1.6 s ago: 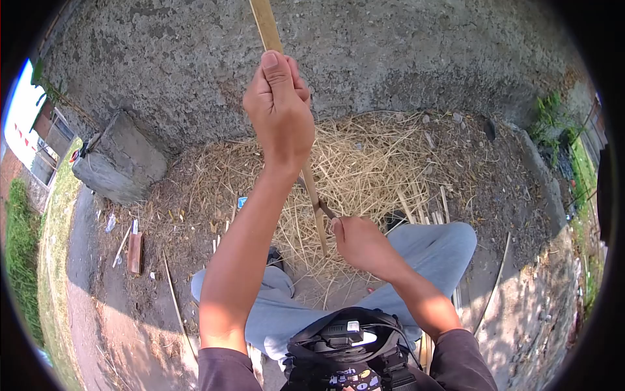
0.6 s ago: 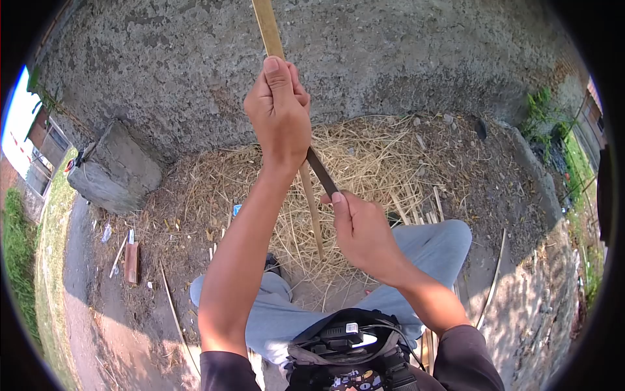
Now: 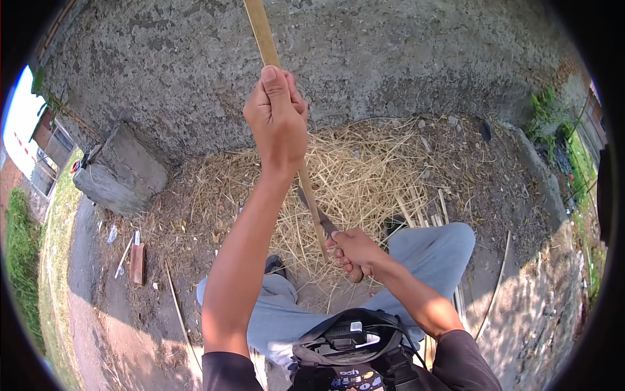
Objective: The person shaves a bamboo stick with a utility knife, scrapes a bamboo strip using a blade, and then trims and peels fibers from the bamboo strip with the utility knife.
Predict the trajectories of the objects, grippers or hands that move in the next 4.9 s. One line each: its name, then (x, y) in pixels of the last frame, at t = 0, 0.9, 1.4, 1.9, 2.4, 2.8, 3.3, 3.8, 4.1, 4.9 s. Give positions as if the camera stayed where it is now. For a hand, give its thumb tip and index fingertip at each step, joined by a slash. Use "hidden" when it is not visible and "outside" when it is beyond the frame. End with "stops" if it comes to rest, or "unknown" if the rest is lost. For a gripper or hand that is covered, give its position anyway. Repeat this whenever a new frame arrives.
long bamboo strip: (306, 183) (295, 184) (286, 182) (296, 187) (287, 184) (280, 158) (253, 151) (281, 160) (275, 160) (274, 155)
knife with wooden handle: (327, 225) (328, 245) (315, 207) (332, 254) (327, 244) (315, 225) (291, 195) (310, 214) (345, 260) (325, 237)
left hand: (265, 65)/(290, 93) (241, 69)/(267, 95) (233, 73)/(260, 97) (249, 71)/(275, 97) (234, 75)/(260, 102) (215, 76)/(249, 101) (128, 18)/(160, 35) (221, 85)/(249, 105) (210, 80)/(236, 98) (210, 78)/(234, 95)
right hand: (338, 233)/(337, 251) (328, 252)/(333, 262) (322, 227)/(318, 232) (333, 262)/(339, 267) (328, 255)/(326, 265) (312, 227)/(317, 237) (306, 218)/(311, 228) (322, 235)/(325, 243) (334, 254)/(336, 257) (332, 249)/(336, 255)

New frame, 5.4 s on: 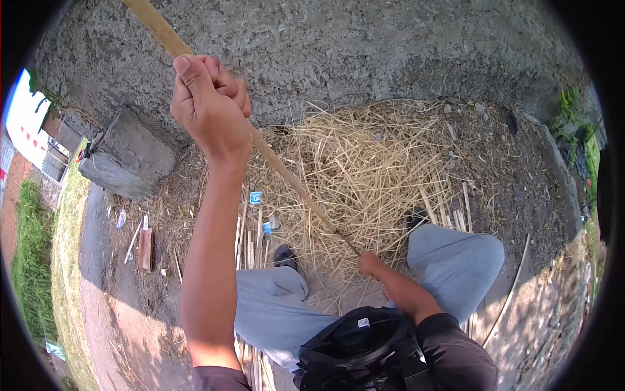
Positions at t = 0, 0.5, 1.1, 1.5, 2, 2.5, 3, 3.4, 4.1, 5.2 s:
long bamboo strip: (277, 164) (213, 153) (211, 178) (310, 156) (348, 184) (339, 182) (311, 166) (297, 160) (287, 184) (267, 173)
knife with wooden handle: (352, 245) (352, 246) (395, 244) (391, 187) (353, 206) (355, 195) (346, 208) (359, 229) (314, 197) (334, 239)
right hand: (360, 266)/(363, 266) (354, 256)/(358, 265) (406, 259)/(421, 260) (406, 220)/(398, 233) (368, 234)/(370, 247) (366, 234)/(370, 247) (358, 238)/(364, 246) (366, 246)/(371, 252) (340, 230)/(345, 247) (338, 247)/(343, 254)

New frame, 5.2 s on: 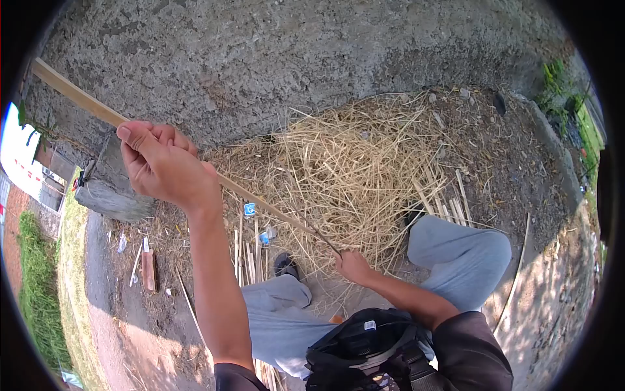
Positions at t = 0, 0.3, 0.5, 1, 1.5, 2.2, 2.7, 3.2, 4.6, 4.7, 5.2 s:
long bamboo strip: (240, 191) (243, 181) (243, 182) (239, 184) (235, 180) (232, 186) (194, 194) (211, 207) (239, 256) (224, 273) (201, 249)
knife with wooden handle: (329, 243) (309, 222) (330, 239) (327, 231) (326, 236) (363, 257) (350, 253) (333, 245) (331, 251) (332, 251) (383, 256)
right hand: (333, 251)/(340, 257) (323, 247)/(330, 252) (335, 251)/(342, 257) (334, 251)/(339, 256) (334, 254)/(340, 261) (362, 269)/(363, 269) (359, 268)/(363, 270) (345, 261)/(353, 261) (347, 271)/(351, 273) (349, 269)/(355, 269) (405, 278)/(414, 276)

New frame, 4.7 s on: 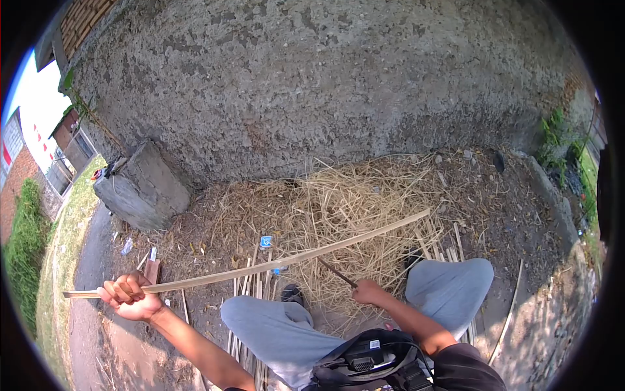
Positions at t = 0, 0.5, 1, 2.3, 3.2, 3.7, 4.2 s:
long bamboo strip: (267, 266) (292, 218) (333, 200) (314, 212) (307, 224) (313, 222) (322, 215)
knife with wooden handle: (343, 277) (388, 272) (343, 235) (346, 252) (344, 286) (348, 275) (346, 270)
left hand: (98, 288)/(119, 300) (210, 158)/(230, 192) (276, 132)/(288, 172) (230, 154)/(239, 192) (241, 163)/(241, 197) (241, 170)/(241, 206) (261, 160)/(256, 198)
right hand: (356, 293)/(361, 294) (406, 288)/(412, 289) (362, 261)/(364, 270) (355, 267)/(361, 274) (346, 289)/(351, 292) (351, 289)/(355, 291) (353, 290)/(358, 296)

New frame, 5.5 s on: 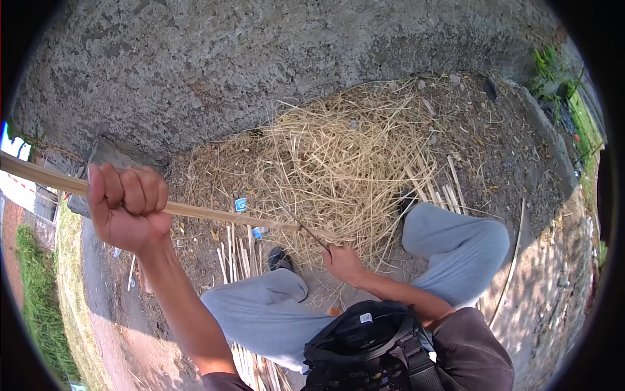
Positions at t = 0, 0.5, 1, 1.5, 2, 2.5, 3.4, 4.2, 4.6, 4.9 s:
long bamboo strip: (225, 216) (218, 207) (222, 206) (224, 207) (204, 210) (209, 197) (211, 196) (174, 215) (164, 204) (184, 203)
knife with wooden handle: (312, 236) (320, 237) (323, 239) (336, 244) (354, 247) (364, 237) (333, 233) (351, 248) (344, 248) (350, 278)
left hand: (90, 165)/(113, 204) (98, 150)/(116, 189) (103, 147)/(121, 189) (106, 146)/(123, 186) (89, 123)/(112, 167) (100, 114)/(144, 124) (92, 126)/(138, 140) (16, 181)/(34, 180) unknown
right hand: (328, 253)/(331, 256) (335, 253)/(337, 254) (339, 257)/(340, 255) (352, 260)/(357, 261) (365, 268)/(367, 270) (379, 245)/(391, 246) (340, 246)/(346, 254) (361, 261)/(364, 262) (364, 266)/(365, 257) (376, 280)/(373, 274)

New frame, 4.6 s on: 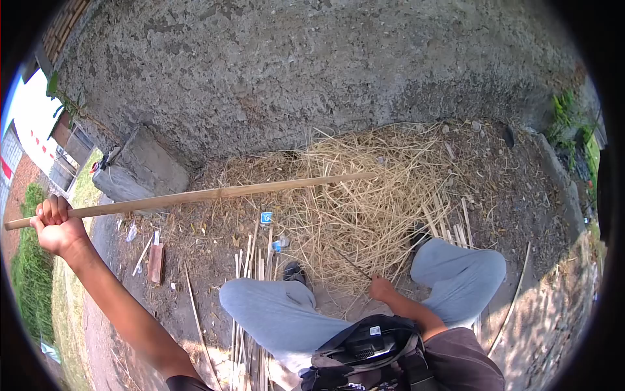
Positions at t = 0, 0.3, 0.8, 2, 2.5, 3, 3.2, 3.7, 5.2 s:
long bamboo strip: (215, 194) (235, 196) (290, 173) (323, 183) (324, 175) (326, 181) (329, 184) (337, 187) (299, 183)
knife with wooden handle: (357, 269) (359, 297) hidden hidden hidden hidden hidden hidden hidden
left hand: (31, 216)/(44, 216) (66, 233)/(77, 223) (143, 221)/(148, 222) (185, 221)/(192, 215) (191, 223)/(197, 219) (186, 219)/(195, 217) (183, 212)/(196, 205) (321, 198)/(317, 188) (283, 194)/(283, 190)
right hand: (373, 287)/(375, 279) (383, 301)/(380, 296) (368, 228)/(370, 221) (368, 167)/(364, 175) (340, 200)/(339, 198) (357, 177)/(354, 181) (376, 161)/(369, 165) (361, 173)/(355, 176) (445, 318)/(443, 322)

